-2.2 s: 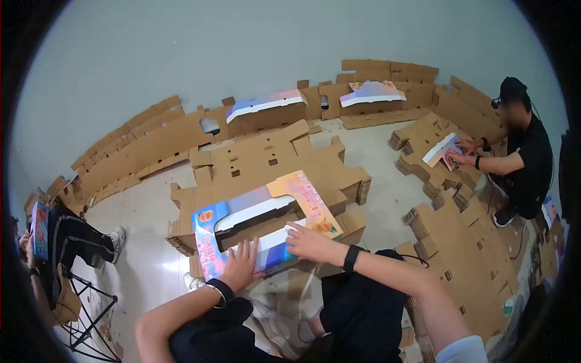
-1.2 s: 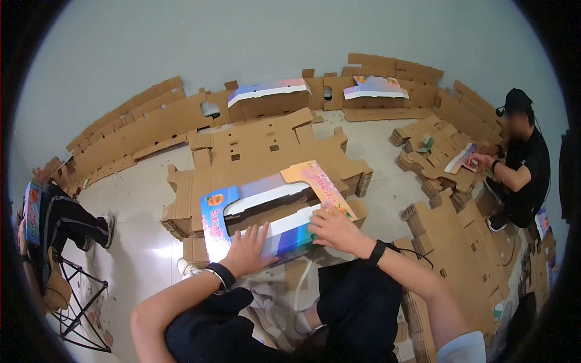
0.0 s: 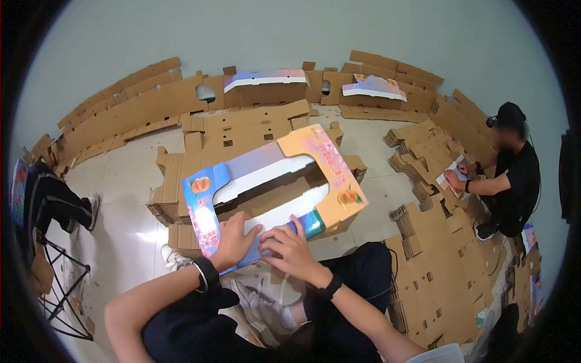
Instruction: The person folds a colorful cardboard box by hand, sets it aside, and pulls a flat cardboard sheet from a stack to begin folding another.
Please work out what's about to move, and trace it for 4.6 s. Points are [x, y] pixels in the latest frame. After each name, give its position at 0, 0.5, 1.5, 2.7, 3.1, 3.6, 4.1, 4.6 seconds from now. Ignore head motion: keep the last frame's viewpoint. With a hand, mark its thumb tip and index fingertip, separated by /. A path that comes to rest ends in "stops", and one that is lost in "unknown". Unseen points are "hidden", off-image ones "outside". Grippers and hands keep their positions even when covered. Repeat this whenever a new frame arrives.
colorful printed cardboard box: [272, 195] [269, 212] [270, 231] [270, 238] [279, 249] [280, 262] [287, 263] [281, 246]
left hand: [258, 228]/[249, 221] [252, 232]/[243, 230] [264, 259]/[247, 245] [263, 267]/[248, 253] [261, 279]/[251, 264] [240, 300]/[245, 289] [227, 301]/[229, 284] [223, 262]/[224, 256]
right hand: [265, 259]/[264, 251] [249, 268]/[256, 264] [296, 187]/[300, 179] [251, 189]/[252, 189] [311, 281]/[307, 263] [372, 295]/[360, 278] [322, 312]/[316, 285] [355, 295]/[365, 287]

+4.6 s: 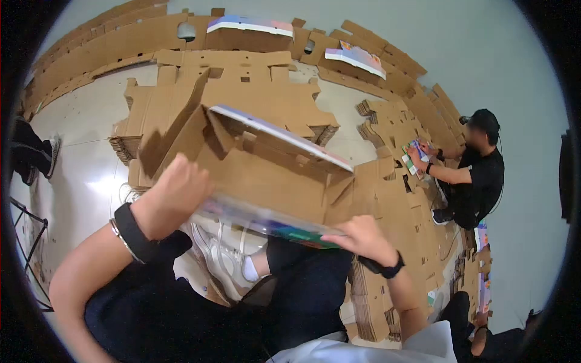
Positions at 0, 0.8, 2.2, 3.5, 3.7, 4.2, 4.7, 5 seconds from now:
colorful printed cardboard box: [259, 180] [309, 6] hidden hidden hidden hidden hidden hidden
stack of flat brown cardboard sheets: [231, 93] [231, 93] [231, 93] [217, 107] [217, 107] [213, 113] stops
left hand: [194, 194]/[196, 187] [276, 196]/[303, 181] [191, 172]/[201, 144] [153, 196]/[148, 161] stops
right hand: [329, 242]/[337, 236] [425, 26]/[426, 14] [282, 160]/[271, 148] [307, 177]/[302, 150] [307, 176]/[302, 149] [274, 179]/[267, 161] [263, 182]/[267, 166] [265, 181]/[266, 165]

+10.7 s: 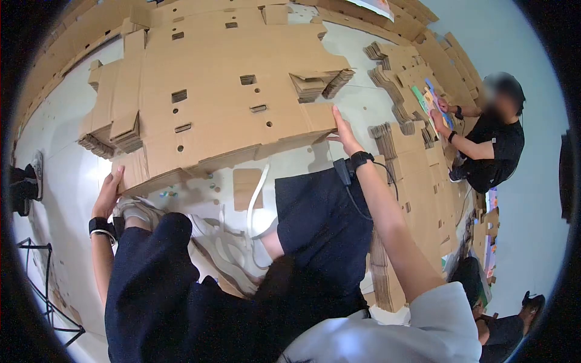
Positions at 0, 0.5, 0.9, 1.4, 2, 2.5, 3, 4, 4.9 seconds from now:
left hand: [120, 168]/[124, 172] [122, 169]/[123, 175] [123, 166]/[115, 160] [124, 167]/[120, 171] [148, 173]/[164, 146] [144, 174]/[163, 146] [147, 177]/[162, 145] [144, 179]/[161, 146] [96, 170]/[87, 143]
right hand: [336, 106]/[327, 116] [336, 105]/[327, 113] [317, 94]/[323, 72] [186, 151]/[182, 122] [189, 158]/[183, 134] [229, 123]/[221, 120] [298, 99]/[301, 106] [224, 108]/[233, 125] [224, 114]/[232, 126]

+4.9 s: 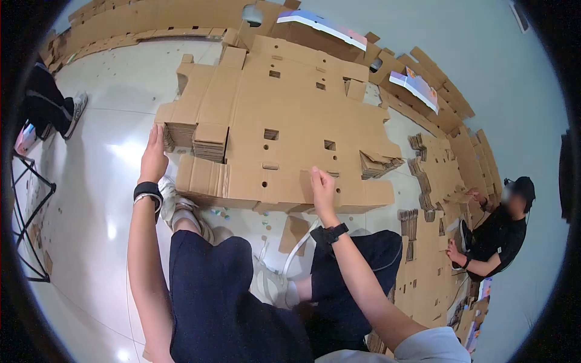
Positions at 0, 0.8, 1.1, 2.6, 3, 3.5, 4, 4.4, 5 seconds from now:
colorful printed cardboard box: [26, 139] [26, 139] [26, 139] [26, 139] [26, 139] [26, 139] [105, 163] [114, 171] [93, 180]
left hand: [156, 155]/[159, 125] [201, 145]/[201, 123] [221, 164]/[222, 137] [220, 165]/[221, 137] [179, 181]/[174, 152] [118, 190]/[103, 170] [126, 224]/[106, 209] [115, 207]/[107, 204] [76, 214]/[83, 225]
right hand: [313, 169]/[314, 181] [223, 167]/[225, 145] [268, 176]/[273, 143] [359, 168]/[365, 152] [310, 192]/[314, 173] [291, 194]/[292, 173] [289, 200]/[292, 177] [287, 249]/[289, 225] [281, 277]/[284, 276]

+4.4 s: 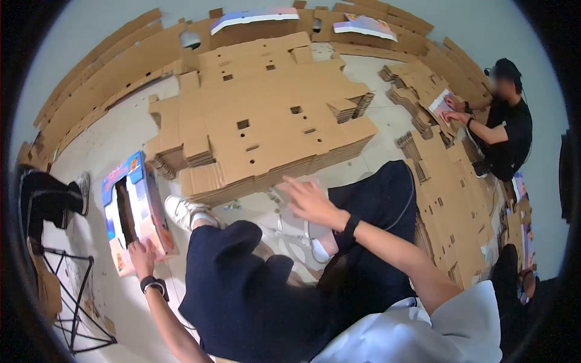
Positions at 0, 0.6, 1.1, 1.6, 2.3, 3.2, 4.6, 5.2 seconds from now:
colorful printed cardboard box: [134, 213] [126, 224] [147, 68] [309, 139] [315, 144] [335, 138] [305, 120] [316, 126]
left hand: [146, 241]/[139, 243] [112, 248]/[122, 257] [125, 77]/[127, 101] [305, 160]/[284, 180] [319, 210]/[287, 198] [317, 214]/[293, 199] [286, 145]/[271, 113] [266, 193]/[266, 140]
right hand: [291, 208]/[282, 185] [300, 237]/[303, 236] [332, 227]/[333, 226] [352, 194]/[347, 181] [329, 157]/[322, 160] [325, 233]/[319, 195] [377, 125]/[367, 109] [335, 175]/[320, 154]

